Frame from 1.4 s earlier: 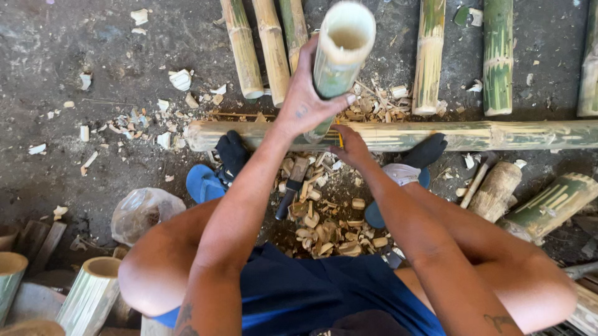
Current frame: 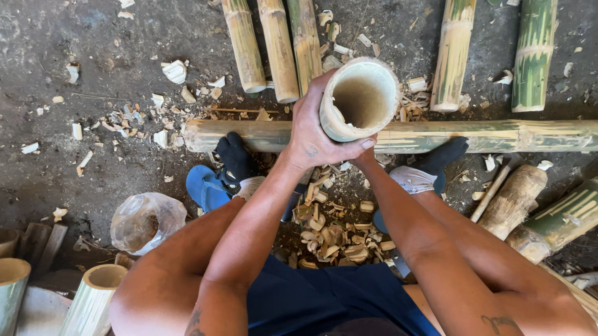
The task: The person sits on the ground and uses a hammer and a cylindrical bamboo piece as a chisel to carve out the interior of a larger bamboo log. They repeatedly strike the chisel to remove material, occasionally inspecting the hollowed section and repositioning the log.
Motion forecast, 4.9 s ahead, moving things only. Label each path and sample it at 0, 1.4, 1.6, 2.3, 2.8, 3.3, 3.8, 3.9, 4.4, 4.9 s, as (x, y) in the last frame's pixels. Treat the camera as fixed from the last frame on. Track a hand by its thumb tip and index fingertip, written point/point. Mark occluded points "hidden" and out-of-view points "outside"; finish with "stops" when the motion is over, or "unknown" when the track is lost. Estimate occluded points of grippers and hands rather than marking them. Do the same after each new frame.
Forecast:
hollow green and tan bamboo tube: (355, 105) (352, 94) (353, 98) (357, 99) (353, 98) (352, 98) (355, 97) (359, 98) (360, 89) (356, 91)
yellow pencil: hidden hidden hidden hidden hidden hidden hidden hidden (348, 168) (319, 184)
right hand: (339, 149)/(342, 128) (338, 153)/(338, 129) (335, 141)/(340, 126) (331, 143)/(334, 126) (334, 144)/(341, 125) (333, 145)/(340, 125) (336, 147)/(341, 129) (335, 147)/(339, 129) (340, 159)/(344, 150) (313, 184)/(312, 165)

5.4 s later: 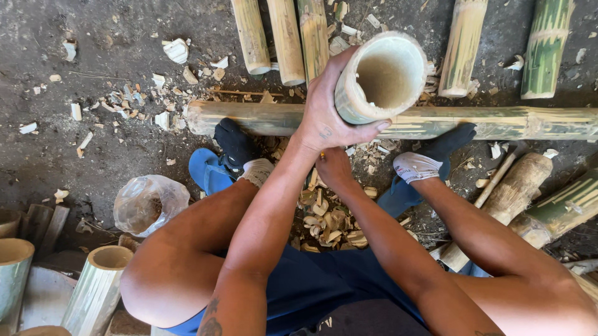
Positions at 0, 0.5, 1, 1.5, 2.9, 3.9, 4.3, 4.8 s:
hollow green and tan bamboo tube: (376, 84) (378, 89) (376, 60) (388, 33) (338, 30) (214, 21) (239, 33) (239, 33)
yellow pencil: (322, 156) (317, 135) (311, 113) (305, 92) (362, 121) (275, 134) (335, 149) (356, 193)
wooden-handled chisel: (299, 178) (299, 178) (299, 178) (299, 178) (299, 178) (299, 178) (299, 178) (346, 157)
left hand: (383, 125)/(359, 49) (385, 126)/(361, 50) (387, 105)/(359, 28) (387, 87)/(352, 4) (352, 77)/(322, 30) (235, 61)/(208, 60) (282, 108)/(279, 105) (344, 163)/(339, 142)
right hand: (317, 154)/(320, 148) (355, 134)/(355, 126) (360, 120)/(364, 116) (310, 78)/(314, 63) (357, 112)/(357, 121) (275, 142)/(280, 144) (335, 159)/(336, 159) (385, 167)/(387, 162)

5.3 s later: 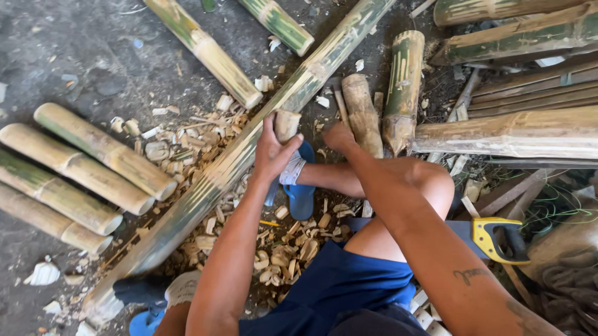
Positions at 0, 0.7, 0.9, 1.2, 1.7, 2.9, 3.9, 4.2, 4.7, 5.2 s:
wooden-handled chisel: (282, 135) (282, 145) (278, 153) (236, 166) (105, 244) (82, 241) (107, 243) (107, 243) (117, 238) (114, 242)
claw hammer with wooden handle: (342, 110) (343, 116) (351, 105) (366, 78) (218, 171) (205, 187) outside outside (16, 298) (50, 274)
left hand: (299, 136)/(274, 109) (296, 148)/(287, 142) (289, 158)/(281, 151) (249, 161)/(248, 155) (133, 214)/(117, 208) (105, 211)/(96, 210) (130, 214)/(115, 213) (124, 216)/(118, 208) (138, 206)/(130, 203) (134, 211)/(126, 209)
right hand: (323, 134)/(333, 133) (339, 135)/(353, 132) (351, 116)/(352, 122) (358, 86)/(363, 91) (218, 184)/(219, 180) (196, 194)/(205, 192) (11, 289)/outside (3, 299)/outside (41, 286)/(25, 270) (78, 267)/(58, 254)

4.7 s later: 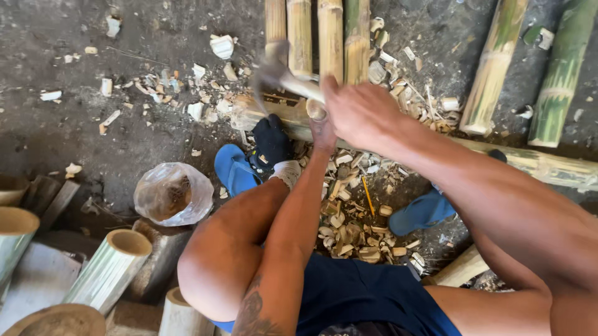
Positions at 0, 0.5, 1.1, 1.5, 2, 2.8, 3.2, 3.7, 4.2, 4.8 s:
wooden-handled chisel: (318, 114) (320, 114) (320, 116) (332, 96) (345, 90) (367, 76) (416, 106) (436, 129) (433, 129) (427, 129)
claw hammer with wooden handle: (308, 90) (330, 99) (358, 111) (396, 163) (400, 166) (436, 176) (513, 178) (500, 176) (490, 173) outside
left hand: (338, 109)/(334, 100) (337, 110)/(332, 102) (329, 112)/(325, 104) (338, 79)/(339, 83) (356, 75)/(336, 66) (389, 72)/(362, 54) (427, 122)/(430, 96) (430, 144)/(441, 122) (426, 146)/(439, 120) (421, 145)/(430, 126)
right hand: (342, 104)/(341, 83) (364, 120)/(354, 96) (371, 128)/(376, 114) (387, 161)/(394, 164) (390, 166)/(392, 168) (424, 174)/(424, 182) (496, 178)/(499, 176) (487, 186)/(494, 179) (477, 182)/(478, 176) (587, 189)/(583, 184)

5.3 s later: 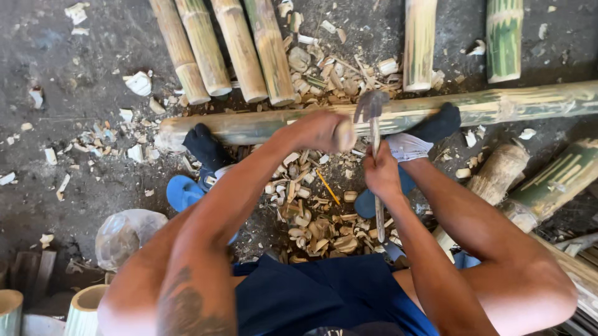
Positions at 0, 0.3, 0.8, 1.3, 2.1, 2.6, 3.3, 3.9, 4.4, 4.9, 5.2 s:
wooden-handled chisel: (338, 135) (310, 81) (253, 92) (268, 82) (264, 112) (265, 104) (269, 106) (282, 80) (280, 91) (325, 76) (327, 77)
claw hammer with wooden handle: (376, 149) (375, 155) (370, 155) (372, 155) (266, 103) (261, 94) (243, 85) (351, 114) (381, 150) (395, 145) (419, 132)
left hand: (334, 148)/(344, 127) (334, 85)/(325, 64) (256, 74)/(250, 67) (280, 72)/(271, 63) (280, 99)/(272, 92) (282, 98)/(268, 87) (284, 103)/(279, 95) (296, 76)/(292, 70) (302, 75)/(281, 59) (344, 80)/(330, 57) (345, 88)/(334, 60)
right hand: (372, 157)/(374, 151) (368, 161)/(369, 156) (362, 162)/(364, 159) (364, 162)/(365, 159) (289, 111)/(284, 92) (283, 105)/(276, 78) (283, 109)/(281, 90) (348, 128)/(348, 123) (376, 159)/(376, 154) (385, 157)/(386, 151) (407, 147)/(409, 139)

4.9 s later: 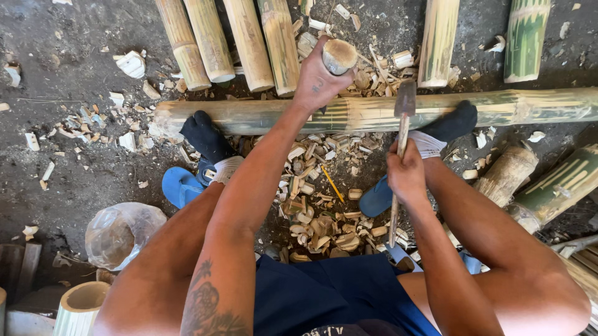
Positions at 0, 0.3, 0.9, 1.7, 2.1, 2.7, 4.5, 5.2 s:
wooden-handled chisel: (335, 67) (336, 68) (374, 95) (366, 97) (373, 99) (362, 96) (372, 117) (381, 118)
claw hammer with wooden handle: (402, 145) (429, 134) (546, 133) (395, 131) (395, 134) (392, 135) (499, 164) (399, 188)
left hand: (354, 73)/(341, 47) (355, 82)/(346, 51) (373, 114)/(379, 77) (373, 116)/(379, 88) (371, 116)/(378, 88) (361, 119)/(363, 92) (366, 137)/(384, 105) (369, 144)/(390, 110)
right hand: (390, 157)/(392, 151) (415, 148)/(418, 141) (566, 139)/(556, 118) (399, 148)/(397, 140) (394, 136)/(400, 128) (384, 148)/(389, 141) (454, 170)/(465, 160) (417, 160)/(424, 154)

